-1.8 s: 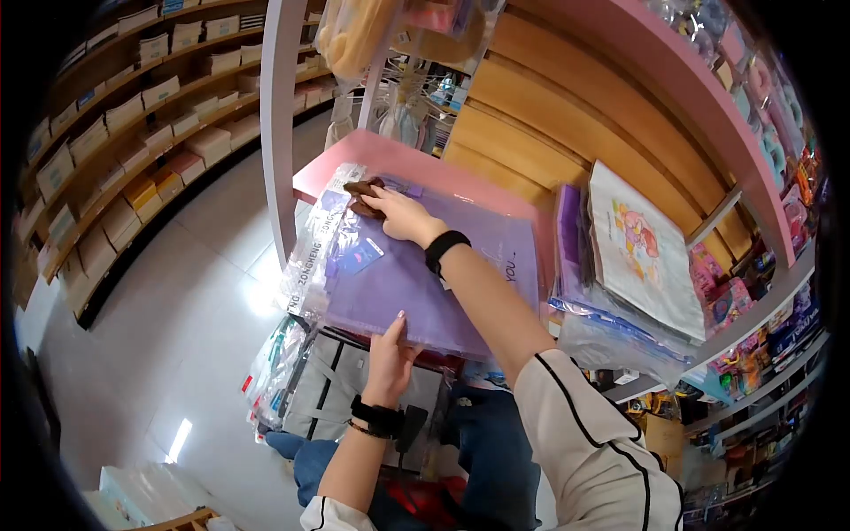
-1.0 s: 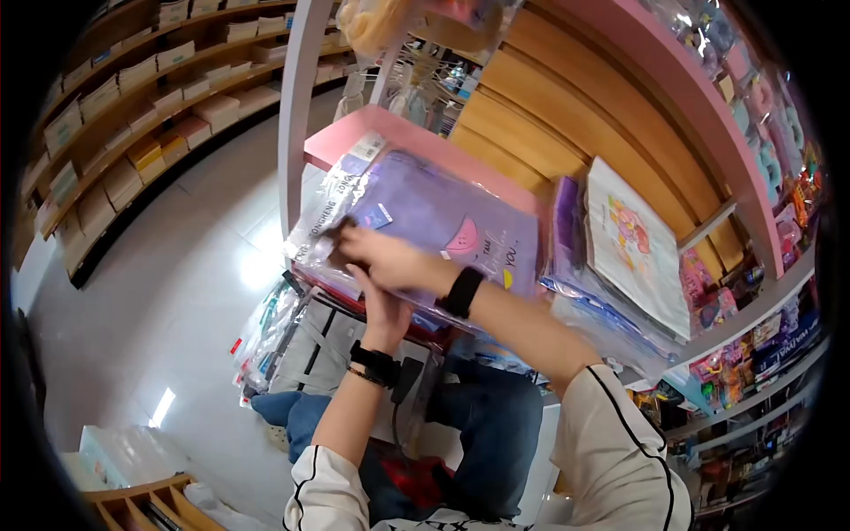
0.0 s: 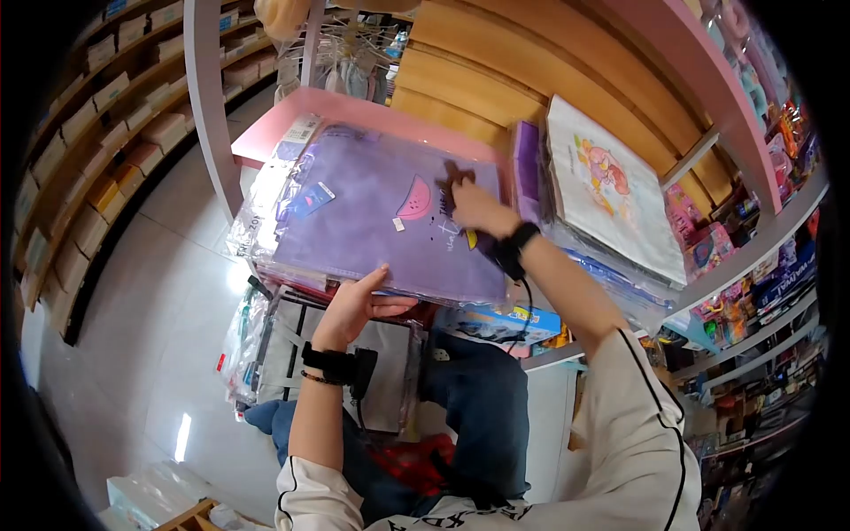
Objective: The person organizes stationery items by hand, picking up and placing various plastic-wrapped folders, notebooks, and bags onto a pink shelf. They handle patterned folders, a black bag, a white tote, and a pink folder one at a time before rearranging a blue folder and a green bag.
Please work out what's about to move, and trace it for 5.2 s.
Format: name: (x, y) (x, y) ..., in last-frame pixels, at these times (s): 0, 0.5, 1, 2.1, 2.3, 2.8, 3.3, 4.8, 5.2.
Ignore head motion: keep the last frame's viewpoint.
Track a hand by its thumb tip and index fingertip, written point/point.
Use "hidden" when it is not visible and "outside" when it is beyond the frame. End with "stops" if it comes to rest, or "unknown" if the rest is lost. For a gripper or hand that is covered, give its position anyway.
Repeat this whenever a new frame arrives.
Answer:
brown cleaning cloth: (454, 185) (625, 176) (632, 210) stops
purple watermelon-print bag: (379, 215) (400, 210) (371, 205) (349, 156) (362, 166) (409, 190) (409, 190) (409, 190) hidden
white tote with black trim: (339, 365) (339, 365) (339, 365) (339, 365) (339, 365) (336, 369) (333, 367) (387, 125) (381, 147)
left hand: (379, 264)/(394, 269) (386, 265)/(400, 267) (372, 260)/(381, 256) (223, 310)/(231, 299) (222, 310)/(222, 296) (173, 359)/(186, 361) (212, 342)/(222, 340) (200, 318)/(209, 318) (197, 323)/(208, 321)
right hand: (460, 216)/(458, 189) (658, 201)/(651, 162) (423, 289)/(400, 251) (397, 206)/(384, 180) (392, 213)/(381, 183) (390, 399)/(400, 399) (385, 392)/(380, 389) (467, 153)/(464, 145) (468, 175)/(480, 145)

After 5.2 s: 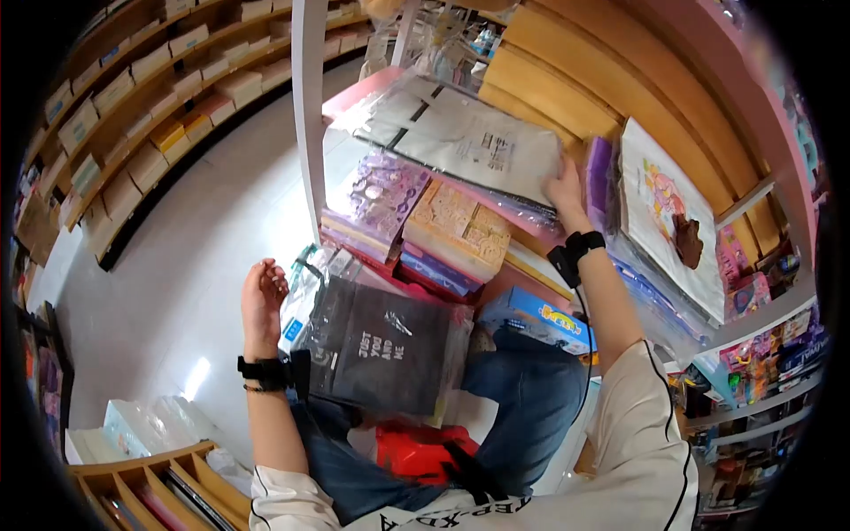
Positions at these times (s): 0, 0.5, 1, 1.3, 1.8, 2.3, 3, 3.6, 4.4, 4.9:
white tote with black trim: (462, 137) (455, 130) (524, 177) (524, 177) (524, 177) (524, 177) (524, 177) hidden hidden hidden
black JUST YOU AND ME bag: (380, 348) (380, 348) (380, 348) (380, 345) (388, 346) (387, 348) (405, 347) (482, 119) (471, 140) (471, 140)
left hand: (262, 262)/(273, 262) (254, 267)/(265, 265) (264, 285)/(272, 282) (310, 360)/(295, 350) (320, 365)/(301, 359) (316, 356)/(302, 357) (285, 356)/(278, 361) (380, 215)/(367, 188) (288, 267)/(289, 255) (293, 280)/(294, 268)
right hand: (545, 176)/(560, 151) (493, 200)/(491, 176) (435, 293)/(433, 291) (436, 369)/(443, 368) (429, 374)/(439, 372) (441, 378)/(442, 384) (499, 376)/(496, 356) (544, 166)/(546, 162) (500, 328)/(487, 309) outside

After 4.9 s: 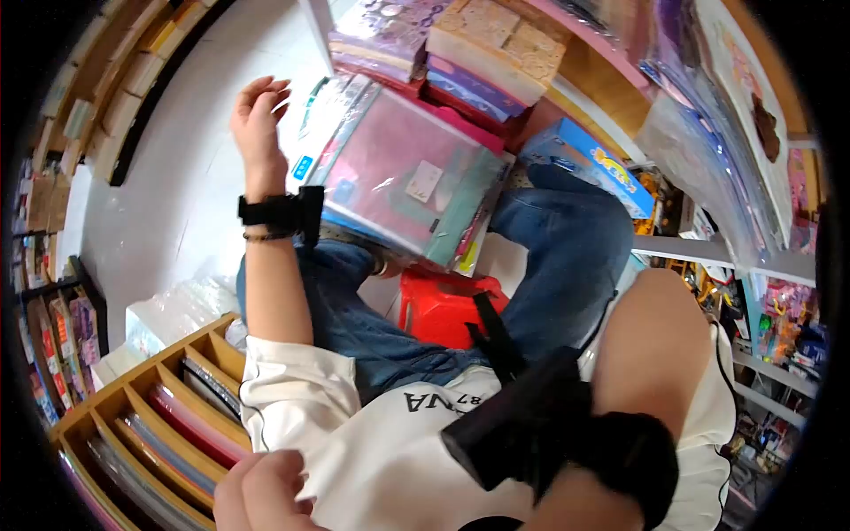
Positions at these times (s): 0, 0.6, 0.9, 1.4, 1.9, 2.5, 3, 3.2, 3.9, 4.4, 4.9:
translucent bag with green trim: (401, 173) (401, 173) (401, 173) (401, 173) (401, 173) (400, 168) (398, 169) (406, 165) (277, 116) (214, 119) (214, 134)
bright pink fabric bag: (465, 127) (465, 127) (465, 127) (465, 127) (465, 127) (465, 127) (465, 127) (465, 127) (425, 171) (506, 131) hidden
left hand: (270, 89)/(273, 77) (271, 86)/(272, 71) (274, 88)/(278, 74) (274, 88)/(276, 74) (238, 110)/(241, 98) (447, 261)/(438, 222) (439, 252)/(454, 234) (446, 238)/(461, 220) (217, 198)/(209, 185) (172, 221)/(173, 219) (175, 231)/(168, 224)
right hand: (353, 496)/(348, 489) outside/(322, 529) (301, 503)/(317, 516) (366, 508)/(370, 515) (461, 213)/(481, 203) (473, 210)/(476, 217) (479, 211)/(466, 216) (497, 210)/(480, 213) (469, 209)/(464, 208) (594, 181)/(590, 133) unknown

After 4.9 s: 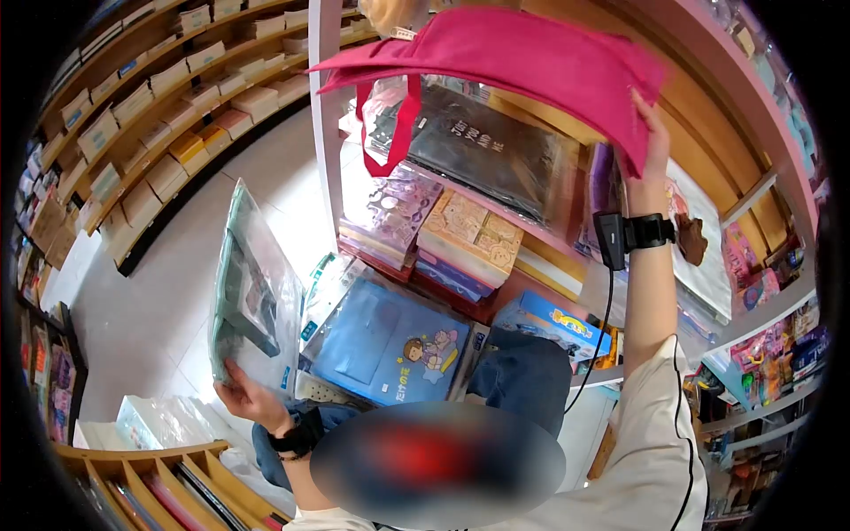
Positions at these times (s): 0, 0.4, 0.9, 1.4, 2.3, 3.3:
translucent bag with green trim: (256, 295) (262, 286) (253, 299) (296, 283) (295, 288) (251, 303)
bright pink fabric bag: (498, 66) (461, 142) (476, 160) (510, 190) (510, 190) hidden
blue cartoon-print bag: (388, 345) (388, 345) (388, 345) (392, 349) (395, 349) (451, 190)
left hand: (232, 367)/(225, 359) (239, 366)/(233, 358) (235, 366)/(228, 360) (276, 339)/(269, 334) (272, 346)/(267, 340) (235, 371)/(235, 368)
right hand: (631, 103)/(620, 90) (537, 173)/(536, 162) (545, 182)/(552, 163) (443, 393)/(442, 395) (441, 379)/(439, 376) (626, 187)/(616, 173)

